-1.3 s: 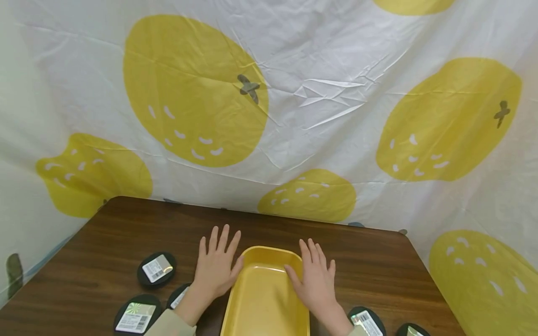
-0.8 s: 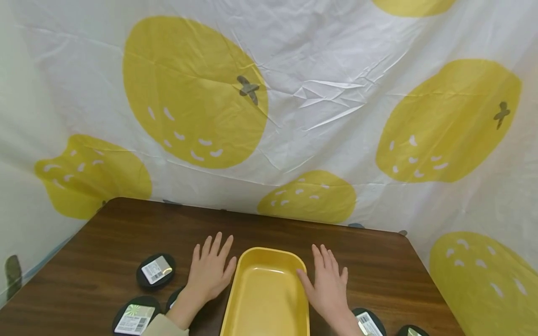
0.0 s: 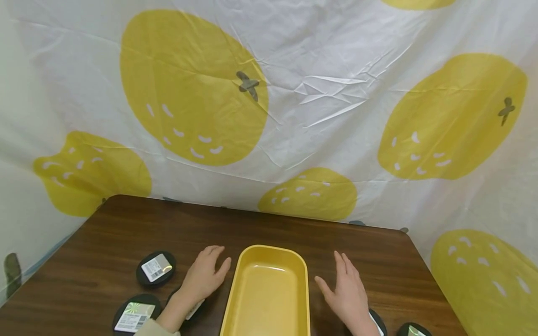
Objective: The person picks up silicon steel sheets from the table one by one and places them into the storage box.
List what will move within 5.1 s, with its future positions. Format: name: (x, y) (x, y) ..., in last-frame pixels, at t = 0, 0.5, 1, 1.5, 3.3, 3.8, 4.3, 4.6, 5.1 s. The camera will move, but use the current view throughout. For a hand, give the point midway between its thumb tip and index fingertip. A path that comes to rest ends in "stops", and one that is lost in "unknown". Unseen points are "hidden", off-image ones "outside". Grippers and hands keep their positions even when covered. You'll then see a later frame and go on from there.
black round disc with label: (377, 323) (377, 323) (377, 323) (377, 323) hidden (361, 318) (357, 312) (355, 308) (348, 299)
left hand: (227, 247) (231, 259) (233, 267) (236, 269) (236, 270) stops
right hand: (318, 257) (329, 268) (333, 286) (336, 296) unknown

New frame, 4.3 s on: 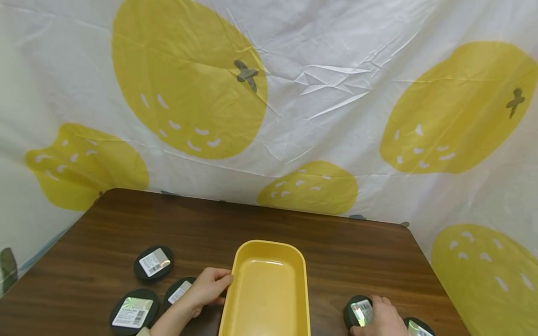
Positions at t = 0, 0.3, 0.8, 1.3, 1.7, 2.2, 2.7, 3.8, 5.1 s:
black round disc with label: (359, 312) (357, 309) (353, 300) (347, 295) (342, 292) (333, 287) (322, 286) (298, 289) (264, 288)

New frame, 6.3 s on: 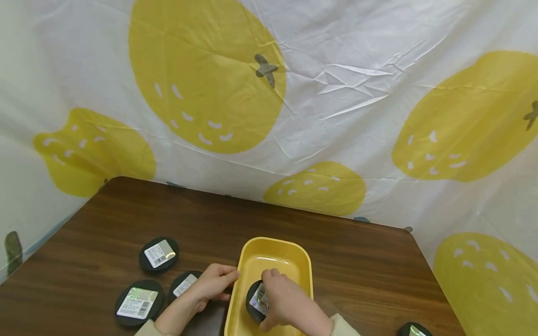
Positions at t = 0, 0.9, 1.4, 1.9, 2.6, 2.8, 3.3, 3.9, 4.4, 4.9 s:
black round disc with label: (259, 300) (250, 317) (247, 320) (246, 325) (260, 327) stops
right hand: (259, 297) (254, 308) (256, 308) (253, 306) (250, 308) (254, 310) (263, 304) (269, 291) (280, 279) (290, 280)

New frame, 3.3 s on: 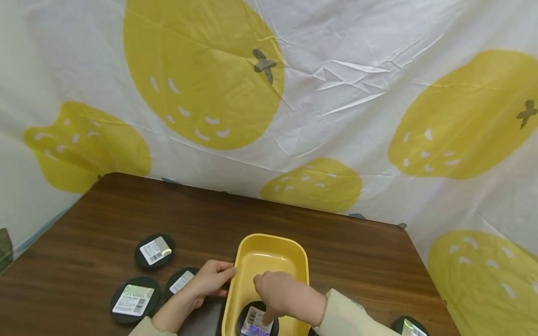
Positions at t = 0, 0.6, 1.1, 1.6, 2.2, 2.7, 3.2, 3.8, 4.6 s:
right hand: (260, 300) (266, 288) (277, 276) (287, 277) (298, 279) (308, 283) (319, 282) (333, 285) (363, 293)

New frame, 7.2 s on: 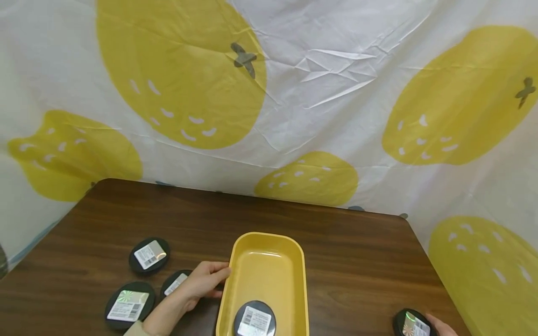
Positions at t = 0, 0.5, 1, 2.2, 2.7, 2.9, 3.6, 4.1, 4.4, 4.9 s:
black round disc with label: hidden hidden hidden (377, 297) (363, 287) (356, 284) (334, 278) (309, 271) (296, 273) (275, 279)

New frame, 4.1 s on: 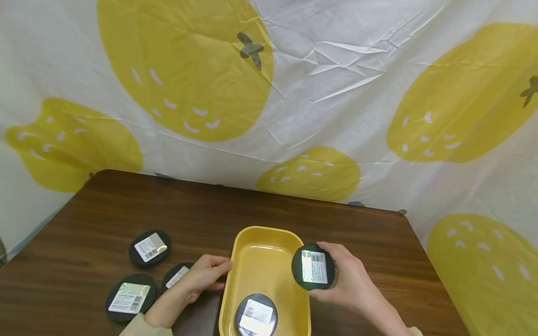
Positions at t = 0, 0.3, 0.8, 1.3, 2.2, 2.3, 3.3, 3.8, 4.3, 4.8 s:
black round disc with label: (314, 267) (301, 269) (281, 274) (265, 277) (254, 295) (254, 296) (254, 307) (254, 309) stops
right hand: (306, 261) (294, 261) (278, 267) (263, 269) (252, 287) (252, 289) (254, 300) (255, 303) (255, 306) (257, 299)

